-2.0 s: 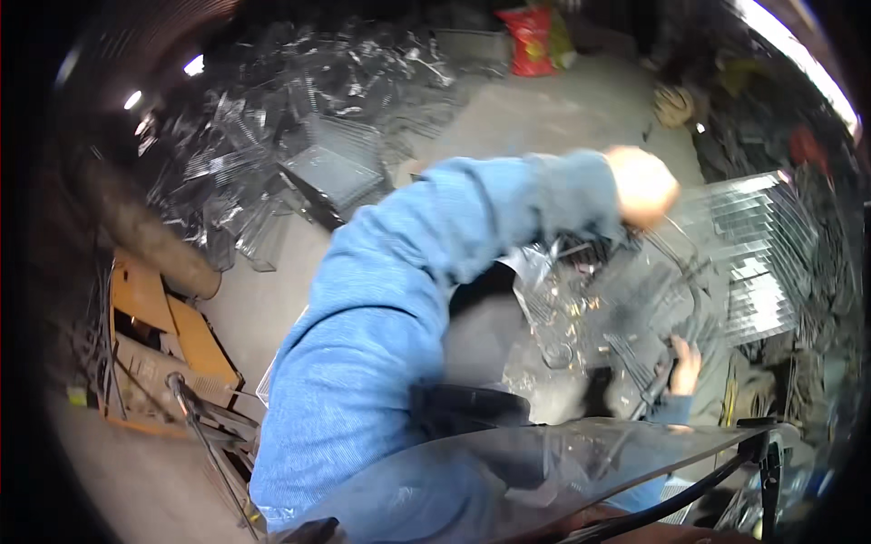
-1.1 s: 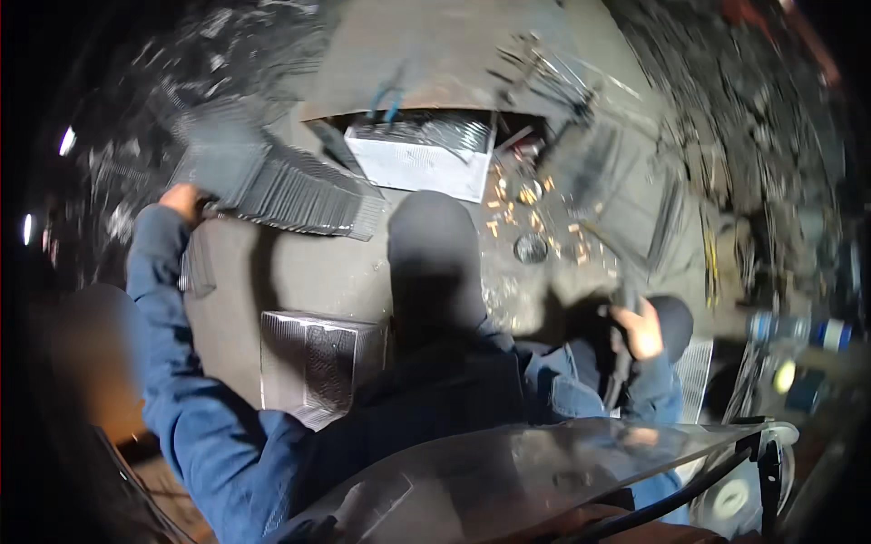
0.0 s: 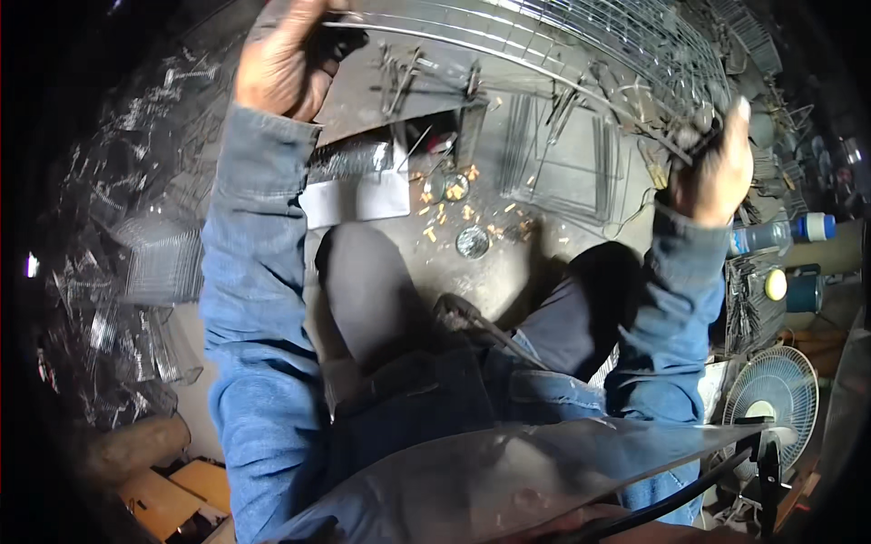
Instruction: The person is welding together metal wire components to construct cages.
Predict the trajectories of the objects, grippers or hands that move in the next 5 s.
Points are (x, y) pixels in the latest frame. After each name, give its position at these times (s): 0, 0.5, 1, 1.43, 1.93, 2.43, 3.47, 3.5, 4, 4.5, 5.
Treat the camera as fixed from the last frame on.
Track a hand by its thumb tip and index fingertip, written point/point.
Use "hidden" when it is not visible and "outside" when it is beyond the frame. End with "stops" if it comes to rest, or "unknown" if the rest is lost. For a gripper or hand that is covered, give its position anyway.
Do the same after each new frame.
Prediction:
wire cage body: (558, 48) (493, 25) (492, 35) (498, 52) (511, 32) (527, 20) (475, 21) (476, 24) (488, 23) (487, 34) (489, 38)
small wire mesh end panel: hidden hidden hidden hidden hidden hidden (332, 204) (350, 195) (442, 80) (495, 89) (495, 87)
rotating metal rod jig: (474, 88) (474, 88) (474, 88) (467, 98) (500, 89) (514, 80) (478, 96) (483, 98) (485, 96) (487, 114) (487, 114)
left hand: outside (390, 10)/(386, 14) (391, 55)/(388, 59) (419, 178)/(416, 168) (329, 409)/(324, 410) (346, 404)/(341, 404) (259, 234)/(277, 231) (279, 209)/(298, 210) (445, 75)/(427, 47) unknown
right hand: (745, 106)/(703, 89) (617, 38)/(602, 52) (611, 36)/(610, 52) (496, 120)/(506, 111) (554, 106)/(559, 100) (575, 98)/(584, 94) (539, 139)/(551, 117) (536, 151)/(544, 126) (532, 134)/(531, 128) (501, 131)/(500, 129) (496, 132)/(495, 128)

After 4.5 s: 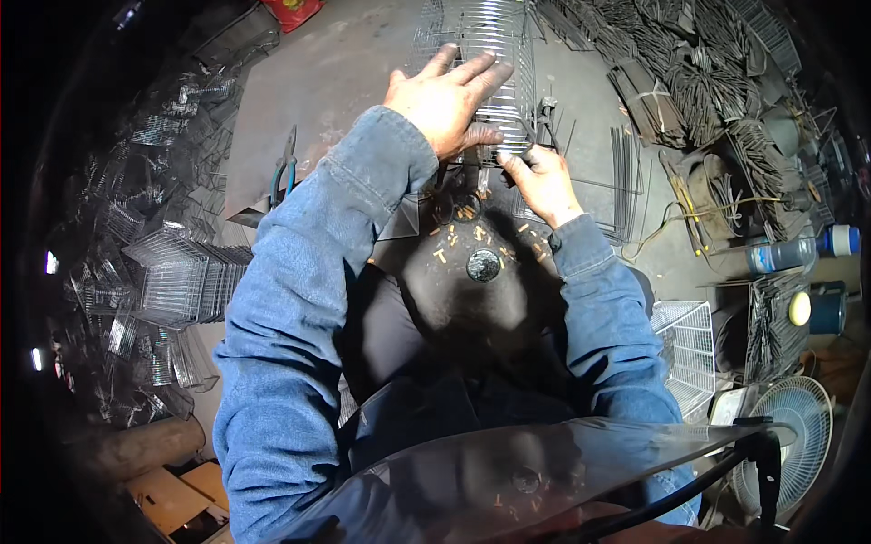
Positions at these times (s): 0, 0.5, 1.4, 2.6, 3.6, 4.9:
welding torch: hidden hidden hidden (598, 259) (604, 264) (617, 265)
wire cage body: (479, 48) (480, 53) (453, 16) (475, 45) (479, 60) (481, 67)
right hand: (500, 156)/(500, 153) (495, 157)/(495, 151) (611, 299)/(608, 266) (579, 297)/(580, 255) (586, 289)/(580, 272) (598, 291)/(591, 269)

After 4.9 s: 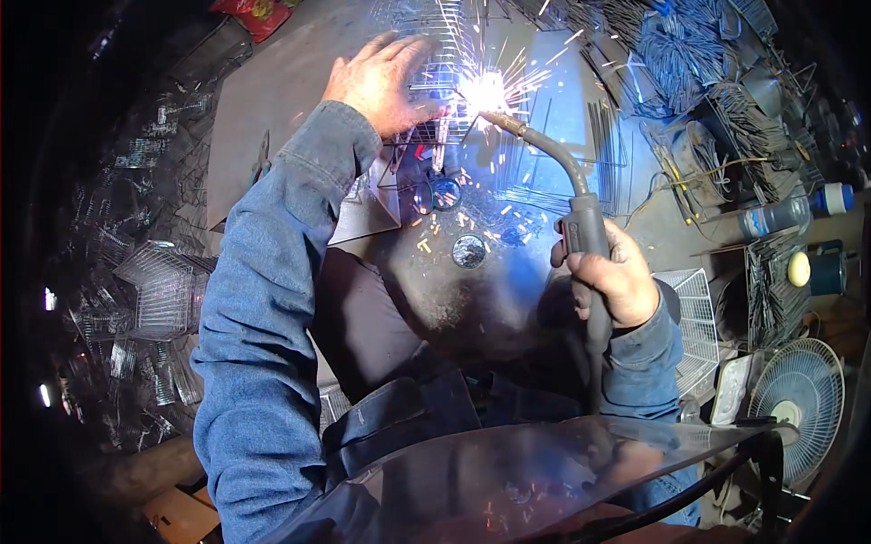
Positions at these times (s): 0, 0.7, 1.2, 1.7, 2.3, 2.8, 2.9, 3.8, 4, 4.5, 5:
welding torch: (587, 223) (607, 156) (580, 169) (578, 169) (600, 158) (572, 157) (570, 154) (559, 173) (524, 268) (474, 315) (474, 315)
wire cage body: (435, 48) (429, 29) (403, 26) (402, 27) (415, 35) (417, 35) (415, 34) (404, 37) (428, 47) stops
small wire mesh end panel: (452, 95) (526, 54) (532, 46) (532, 43) (531, 39) (528, 34) (526, 32) (514, 24) (495, 3) outside outside
rotating metal rod jig: (429, 129) (467, 72) (474, 72) (473, 73) (443, 67) (443, 69) (442, 68) (440, 80) (432, 77) (439, 89) (412, 98)
left hand: (435, 109)/(422, 42) (503, 74)/(551, 22) (524, 57)/(541, 12) (522, 63)/(519, 22) (487, 57)/outside (480, 45)/outside (475, 40)/outside (488, 46)/outside outside (392, 52)/(376, 35) (406, 56)/(388, 33)
right hand: (576, 258)/(567, 237) (605, 161)/(597, 155) (569, 178)/(571, 164) (565, 179)/(567, 171) (591, 151)/(575, 150) (571, 160)/(557, 161) (571, 157)/(557, 157) (554, 183)/(563, 181) (560, 281)/(581, 249) (603, 347)/(625, 354) (646, 360)/(643, 361)

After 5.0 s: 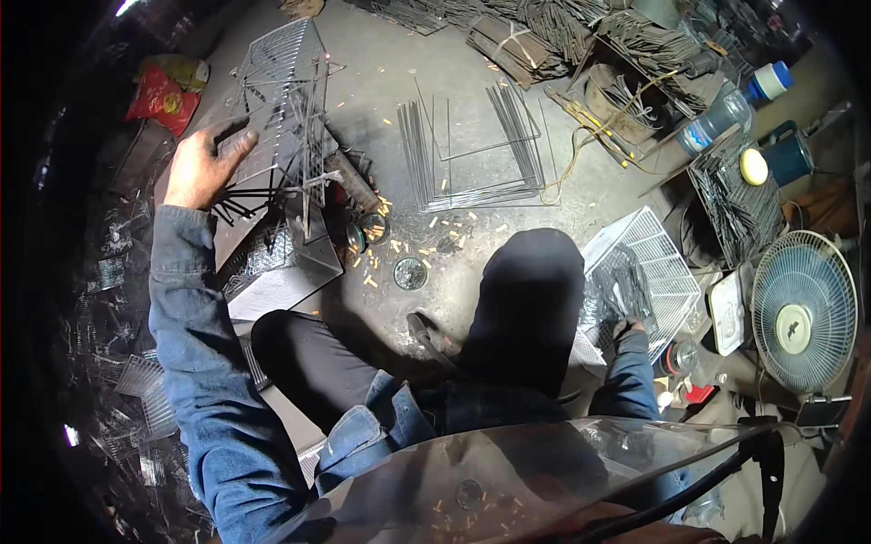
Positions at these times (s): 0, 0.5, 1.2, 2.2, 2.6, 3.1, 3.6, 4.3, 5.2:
welding torch: (427, 340) (427, 340) (427, 340) (427, 340) (427, 340) (427, 340) (411, 331) (399, 263) (391, 263)
small barred wire end panel: (619, 288) (623, 156) (301, 216) (300, 183) (309, 161) (297, 163) (287, 170) (285, 182) (294, 170)
rotating metal rod jig: (297, 152) (297, 152) (297, 152) (297, 152) (289, 168) (277, 193) (266, 209) stops
left hand: (255, 137)/(241, 119) (375, 224)/(364, 152) (253, 254)/(247, 232) (260, 203)/(247, 171) (324, 162)/(292, 102) (307, 180)/(280, 116) (290, 186)/(274, 121) (277, 195)/(265, 128) (284, 196)/(266, 142)
right hand: (630, 314)/(627, 316) (658, 230)/(657, 215) (364, 205)/(365, 201) (352, 154)/(359, 150) (348, 161)/(354, 159) (332, 177)/(339, 169) (404, 337)/(421, 331) (433, 298)/(418, 264) (423, 304)/(404, 253)

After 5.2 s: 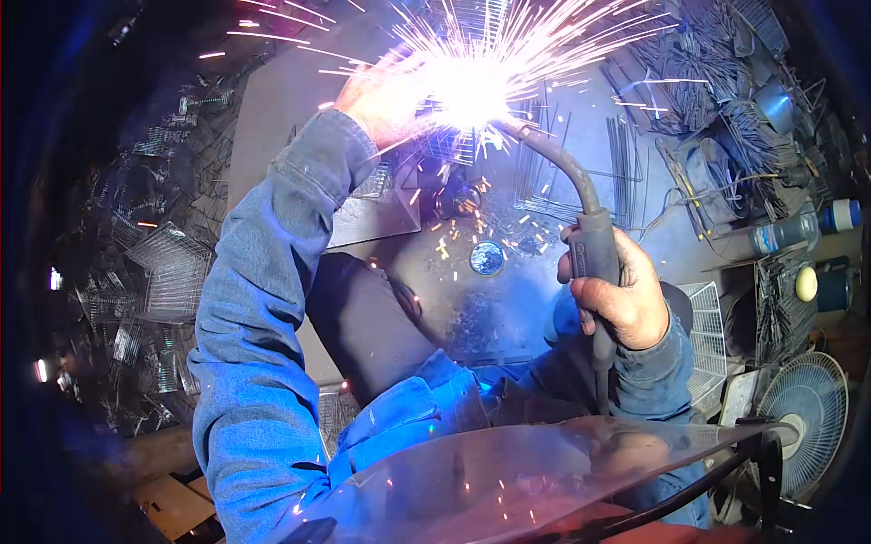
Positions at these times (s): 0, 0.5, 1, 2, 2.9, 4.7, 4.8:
welding torch: (596, 242) (592, 241) (573, 254) (665, 221) (659, 172) (655, 192) (652, 191)
wire cage body: (460, 48) (456, 56) (459, 76) (482, 56) (505, 49) (497, 50) (497, 50)
small barred wire end panel: (460, 112) (453, 116) (446, 115) (513, 113) (571, 66) stops
rotating metal rod jig: (443, 132) (443, 132) (443, 132) (484, 117) (499, 80) (513, 84) (513, 84)
left hand: (440, 131)/(440, 71) (448, 121)/(449, 57) (427, 130)/(454, 57) (496, 140)/(512, 52) (542, 74)/(600, 28) (558, 72)/(594, 24) (556, 70)/(591, 23)
right hand: (580, 290)/(568, 238) (577, 286)/(566, 242) (564, 291)/(546, 269) (640, 251)/(628, 226) (622, 221)/(627, 195) (623, 231)/(626, 212) (620, 233)/(623, 217)

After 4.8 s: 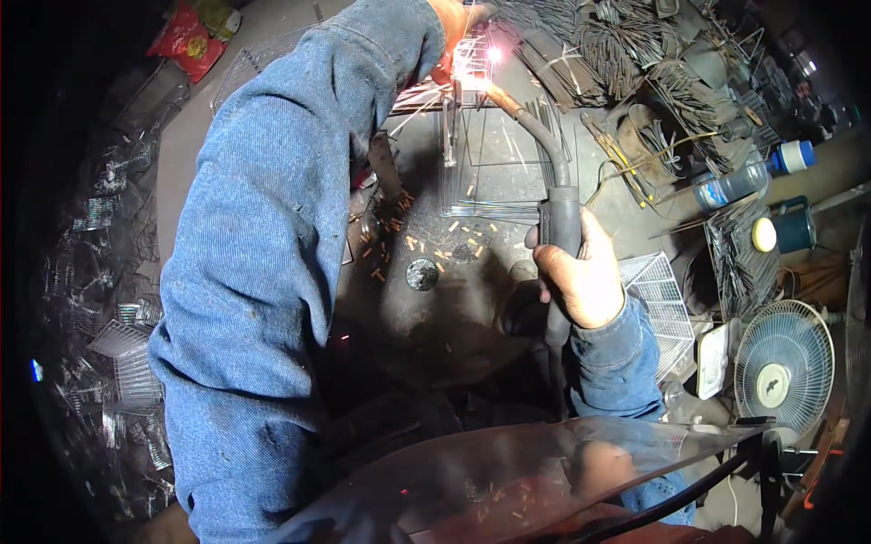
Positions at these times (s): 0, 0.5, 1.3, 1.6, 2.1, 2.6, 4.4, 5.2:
welding torch: (562, 216) (564, 215) (537, 221) (533, 202) (539, 183) (538, 281) hidden hidden
wire cage body: (381, 68) (388, 69) (358, 67) outside hidden hidden hidden hidden
wire cage body: hidden hidden (128, 382) (128, 382) (133, 367) (137, 357) (348, 57) (332, 72)
small barred wire end panel: (471, 65) (473, 55) (476, 39) outside hidden hidden hidden hidden
rotating metal rod jig: (401, 103) (401, 103) (362, 114) (360, 112) (360, 112) (360, 112) (360, 112) (360, 122)
left hand: (447, 77)/(483, 14) (440, 77)/(470, 15) (355, 87)/(352, 32) unknown
right hand: (542, 248)/(543, 229) (543, 247)/(545, 227) (530, 250)/(524, 231) (528, 226)/(519, 205) (536, 208)/(529, 194) (526, 304)/(526, 283) outside/(483, 11) outside/(490, 8)

